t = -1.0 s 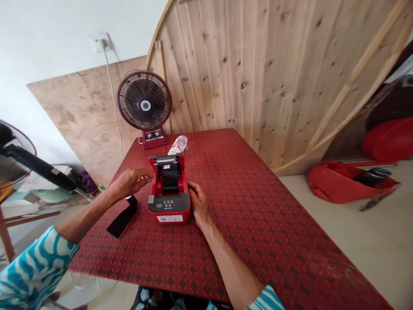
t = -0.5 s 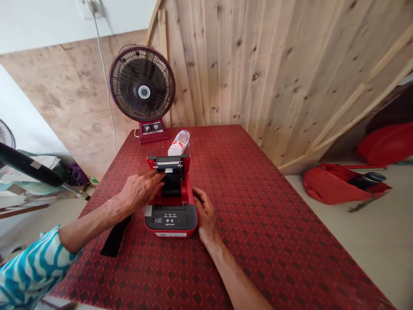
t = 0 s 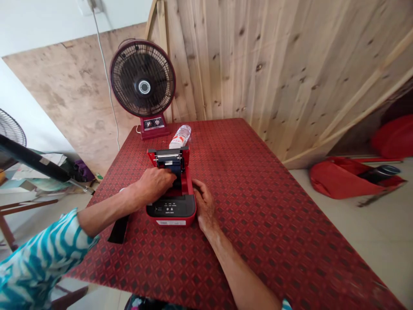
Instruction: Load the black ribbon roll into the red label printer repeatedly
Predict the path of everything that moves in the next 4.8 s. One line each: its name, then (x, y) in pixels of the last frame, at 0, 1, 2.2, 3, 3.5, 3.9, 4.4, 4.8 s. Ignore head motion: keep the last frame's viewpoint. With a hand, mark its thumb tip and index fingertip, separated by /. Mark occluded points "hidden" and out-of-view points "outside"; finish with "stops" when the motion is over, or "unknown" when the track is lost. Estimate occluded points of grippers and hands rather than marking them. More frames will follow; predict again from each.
black ribbon roll: (173, 178) (172, 180) (167, 181) (168, 189) (170, 200) (168, 199) (163, 205) hidden
left hand: (170, 185)/(172, 184) (163, 184)/(158, 175) (163, 188)/(165, 180) (166, 186)/(168, 183) (169, 219)/(172, 214) (165, 228)/(172, 226) (165, 232)/(173, 227) (164, 233)/(171, 226)
right hand: (194, 188)/(190, 181) (193, 188)/(188, 179) (192, 188)/(187, 180) (192, 188)/(187, 180) (192, 189)/(187, 181) (193, 189)/(189, 181) (196, 157)/(185, 161) (187, 186)/(187, 175)

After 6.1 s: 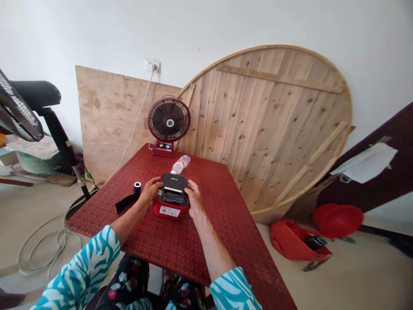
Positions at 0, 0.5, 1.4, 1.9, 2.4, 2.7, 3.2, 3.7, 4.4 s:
left hand: (165, 184)/(164, 179) (164, 181)/(167, 177) (164, 189)/(166, 179) (165, 189)/(164, 179) (167, 186)/(166, 181) (184, 185)/(187, 180) (173, 181)/(178, 186) (175, 187)/(175, 188) (183, 188)/(181, 188)
right hand: (185, 189)/(187, 180) (186, 190)/(189, 180) (190, 186)/(192, 180) (194, 191)/(192, 188) (191, 193)/(189, 187) stops

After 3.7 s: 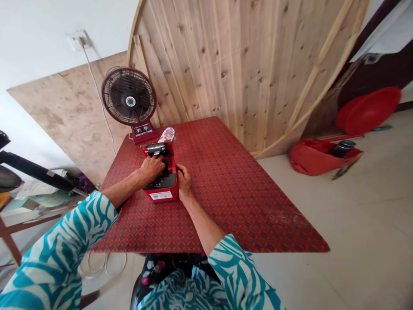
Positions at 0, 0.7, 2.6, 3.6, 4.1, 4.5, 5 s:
red label printer: (161, 179) (161, 179) (167, 180) (169, 180) (168, 179) (165, 178) (162, 179)
black ribbon roll: (162, 171) hidden (140, 167) (135, 168) stops
black ribbon roll: (122, 189) (122, 189) (122, 189) (125, 191) (129, 186) (134, 181) (160, 173)
left hand: (163, 172)/(163, 174) (171, 169)/(169, 170) (141, 169)/(143, 168) (127, 196)/(130, 188) unknown

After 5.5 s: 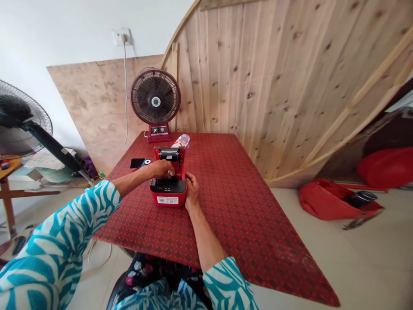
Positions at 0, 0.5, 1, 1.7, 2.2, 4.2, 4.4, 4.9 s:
left hand: (168, 178)/(173, 180) (159, 172)/(163, 173) (155, 173)/(156, 171) (165, 188)/(169, 188) (163, 197)/(167, 196) (154, 184)/(157, 171) stops

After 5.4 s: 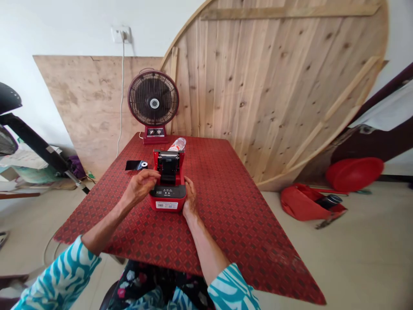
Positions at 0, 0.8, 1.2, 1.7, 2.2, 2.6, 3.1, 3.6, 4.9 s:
red label printer: (168, 186) (168, 188) (168, 186) (167, 187) (167, 185) (167, 186) (166, 186) (168, 187) (160, 181)
black ribbon roll: (144, 165) (144, 165) (144, 165) (144, 165) (144, 165) (144, 168) (142, 164) (138, 155) (165, 190)
black ribbon roll: (168, 177) (170, 179) (129, 169) (126, 178) stops
left hand: (158, 183)/(161, 177) (167, 183)/(172, 179) (133, 178)/(132, 169) (134, 181)/(130, 175) (137, 170)/(137, 166) (148, 170)/(148, 163) (140, 165)/(141, 162) (129, 152)/(137, 154) (154, 196)/(164, 174)
right hand: (187, 183)/(183, 177) (186, 184)/(184, 178) (185, 184)/(184, 179) (186, 184)/(186, 179) (186, 185)/(185, 179) (185, 184)/(184, 180) (185, 185)/(184, 180) (184, 184)/(183, 179) (177, 181)/(169, 182)

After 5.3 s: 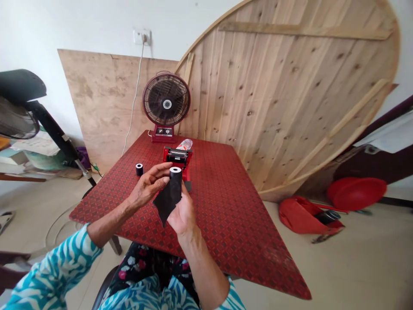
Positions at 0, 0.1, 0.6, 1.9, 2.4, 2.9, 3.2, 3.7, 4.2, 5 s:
red label printer: (179, 165) (179, 165) (179, 165) (179, 165) (179, 165) (179, 165) (179, 165) (179, 165) (173, 164) (160, 161)
black ribbon roll: (175, 183) (180, 178) (170, 176) (175, 174) (176, 174) (177, 179) (176, 178) (175, 180) (175, 179) hidden
left hand: (167, 180)/(172, 165) (169, 186)/(170, 169) (168, 181)/(167, 187) (171, 180)/(177, 175) (174, 171)/(176, 170) (174, 193)/(175, 193) (173, 195)/(175, 195) (169, 196)/(175, 197) (167, 196)/(174, 197) (164, 194)/(170, 196)
right hand: (180, 179)/(169, 179) (183, 178)/(171, 174) (174, 183)/(165, 180) (202, 186)/(200, 183) (201, 187)/(198, 184) (200, 188)/(198, 184) (198, 187)/(196, 183) (195, 187)/(191, 181) unknown

